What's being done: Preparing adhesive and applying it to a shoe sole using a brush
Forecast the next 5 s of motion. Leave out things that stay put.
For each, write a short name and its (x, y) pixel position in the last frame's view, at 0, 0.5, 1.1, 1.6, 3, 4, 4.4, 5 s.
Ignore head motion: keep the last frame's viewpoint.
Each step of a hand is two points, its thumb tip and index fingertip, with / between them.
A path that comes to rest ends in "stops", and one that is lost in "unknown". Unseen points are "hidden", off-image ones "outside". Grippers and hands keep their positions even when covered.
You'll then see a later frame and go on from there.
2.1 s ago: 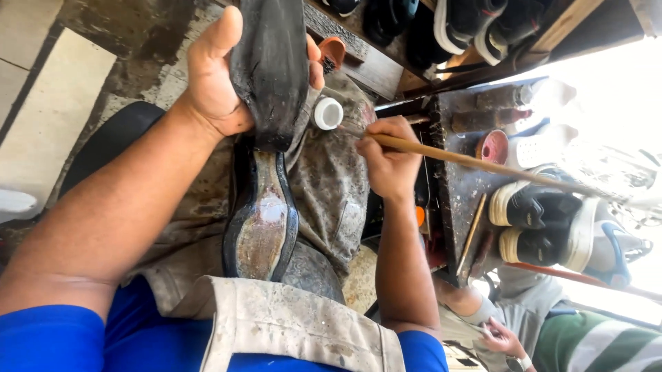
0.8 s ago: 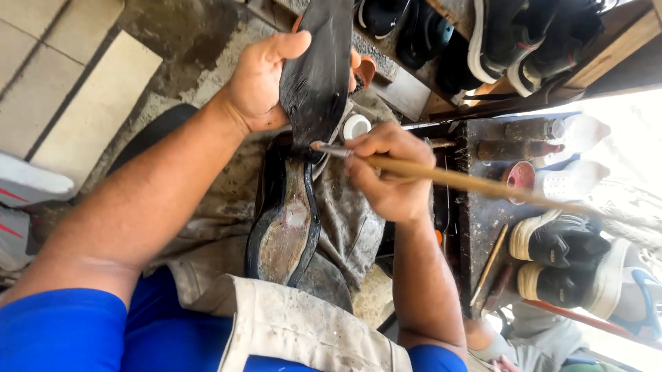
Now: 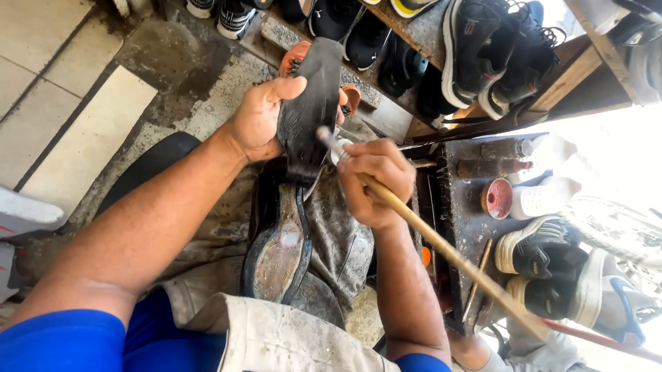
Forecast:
long wooden-handled brush: (434, 238) (465, 228) (449, 245) (443, 241) (429, 177) (475, 202) (519, 156) (526, 162)
left hand: (303, 88)/(343, 102) (298, 85)/(341, 100) (308, 79)/(352, 104) (315, 76)/(355, 102) (298, 53)/(344, 66) (313, 49)/(334, 62) (316, 52)/(355, 63) (303, 59)/(344, 77)
right hand: (349, 158)/(351, 164) (358, 177)/(357, 185) (346, 174)/(347, 180) (337, 169)/(336, 182) (373, 163)/(380, 163) (358, 144)/(360, 152) (376, 84)/(389, 90) (403, 79)/(415, 93)

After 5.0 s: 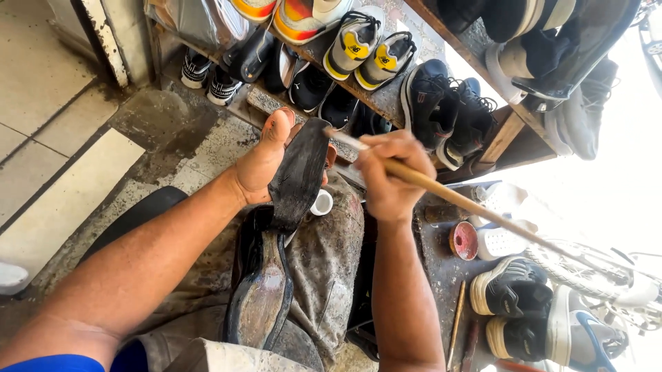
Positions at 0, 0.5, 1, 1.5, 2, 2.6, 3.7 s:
black shoe with peeled-back sole: (282, 225) (281, 230) (286, 222) (284, 215) (287, 214) (297, 219) (294, 230)
long wooden-handled brush: (465, 203) (475, 196) (471, 250) (458, 244) (400, 229) (443, 222) (468, 231)
left hand: (285, 125)/(319, 138) (281, 116)/(320, 132) (274, 104)/(327, 141) (273, 114)/(314, 131) (265, 109)/(313, 135) (288, 105)/(301, 136) (285, 113)/(340, 144)
right hand: (365, 139)/(375, 150) (361, 134)/(373, 141) (339, 201)/(342, 206) (365, 214)/(368, 213) (337, 211)/(339, 208) (401, 194)/(388, 193) (384, 142)/(395, 150)

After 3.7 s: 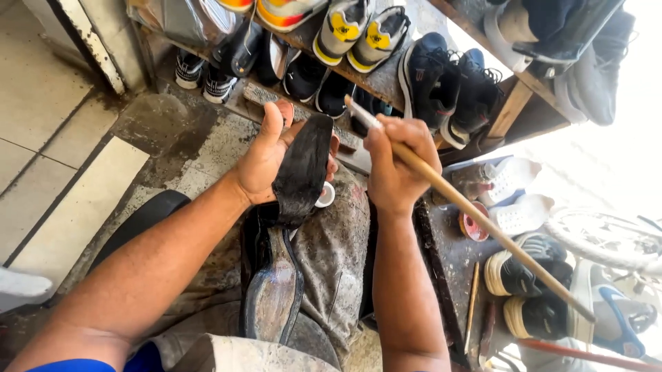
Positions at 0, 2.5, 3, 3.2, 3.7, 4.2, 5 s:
black shoe with peeled-back sole: (290, 221) hidden (309, 212) (295, 210) (291, 212) (286, 219) (287, 221)
long wooden-handled brush: (471, 210) (427, 259) (426, 254) (401, 238) (406, 216) (422, 222) (426, 260)
right hand: (375, 123)/(387, 130) (384, 212)/(393, 215) (368, 217)/(372, 214) (348, 206)/(349, 203) (356, 203)/(363, 204) (327, 202)/(339, 193) (315, 215)/(311, 223)

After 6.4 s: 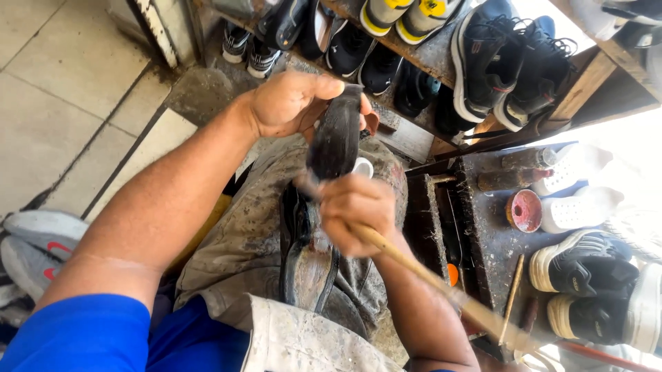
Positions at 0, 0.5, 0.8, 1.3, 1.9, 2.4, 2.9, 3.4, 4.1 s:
black shoe with peeled-back sole: (316, 194) (323, 195) (331, 198) (322, 200) (323, 183) (327, 189) (325, 189) (321, 186) (313, 189)
long wooden-handled brush: (419, 269) (523, 206) (518, 220) (516, 222) (445, 176) (496, 213) (527, 199) (498, 210) (407, 258)
left hand: (340, 87)/(369, 112) (323, 80)/(366, 120) (330, 111)/(367, 141) (349, 182)/(392, 163) (299, 95)/(357, 100) (312, 93)/(372, 133) (318, 96)/(372, 133) (303, 84)/(366, 116) (318, 93)/(365, 118)
right hand: (335, 195)/(336, 204) (375, 112)/(389, 118) (459, 123)/(471, 135) (455, 128)/(464, 136) (372, 171)/(375, 173) (414, 154)/(427, 156) (406, 117)/(417, 123) (395, 141)/(406, 151) (341, 187)/(345, 194)

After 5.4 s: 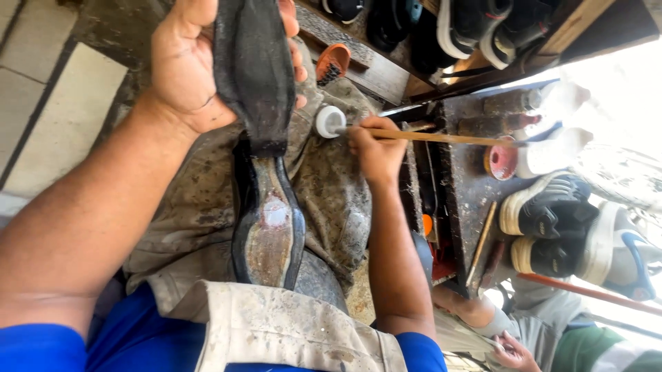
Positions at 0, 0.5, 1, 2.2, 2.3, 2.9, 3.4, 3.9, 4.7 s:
black shoe with peeled-back sole: (268, 145) (272, 146) (280, 147) (280, 152) (284, 153) (283, 147) (276, 145) (279, 143) (272, 149)
long wooden-handled brush: (429, 137) (450, 217) (473, 158) (480, 108) (503, 161) (530, 188) (414, 148) (448, 208) (436, 248)
left hand: (223, 5)/(299, 30) outside/(301, 30) (254, 3)/(318, 46) (277, 23)/(320, 38) (278, 30)/(319, 45) (261, 7)/(315, 35) outside/(316, 35) outside/(317, 38) (230, 2)/(309, 54)
right hand: (350, 130)/(357, 128) (344, 141)/(343, 150) (364, 120)/(362, 135) (371, 69)/(378, 79) (377, 61)/(384, 70) (380, 141)/(378, 149) (347, 131)/(346, 130) (374, 182)/(379, 177) (321, 195)/(317, 203)

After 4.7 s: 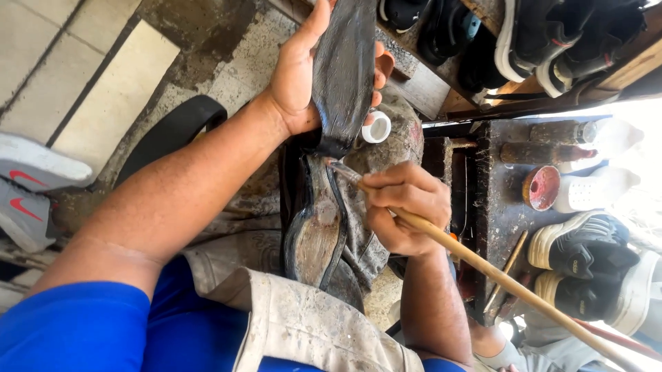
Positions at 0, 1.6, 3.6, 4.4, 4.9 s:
black shoe with peeled-back sole: (329, 148) (326, 156) (248, 66) (266, 75) (295, 110)
long wooden-handled brush: (486, 269) (472, 260) (526, 284) (470, 148) (534, 217)
left hand: (318, 1)/(381, 59) (324, 49)/(383, 74) outside outside (206, 20)/(271, 23)
right hand: (370, 199)/(366, 206) (385, 251)/(388, 257) (499, 265)/(517, 266) (398, 129)/(404, 125) (538, 196)/(530, 197)

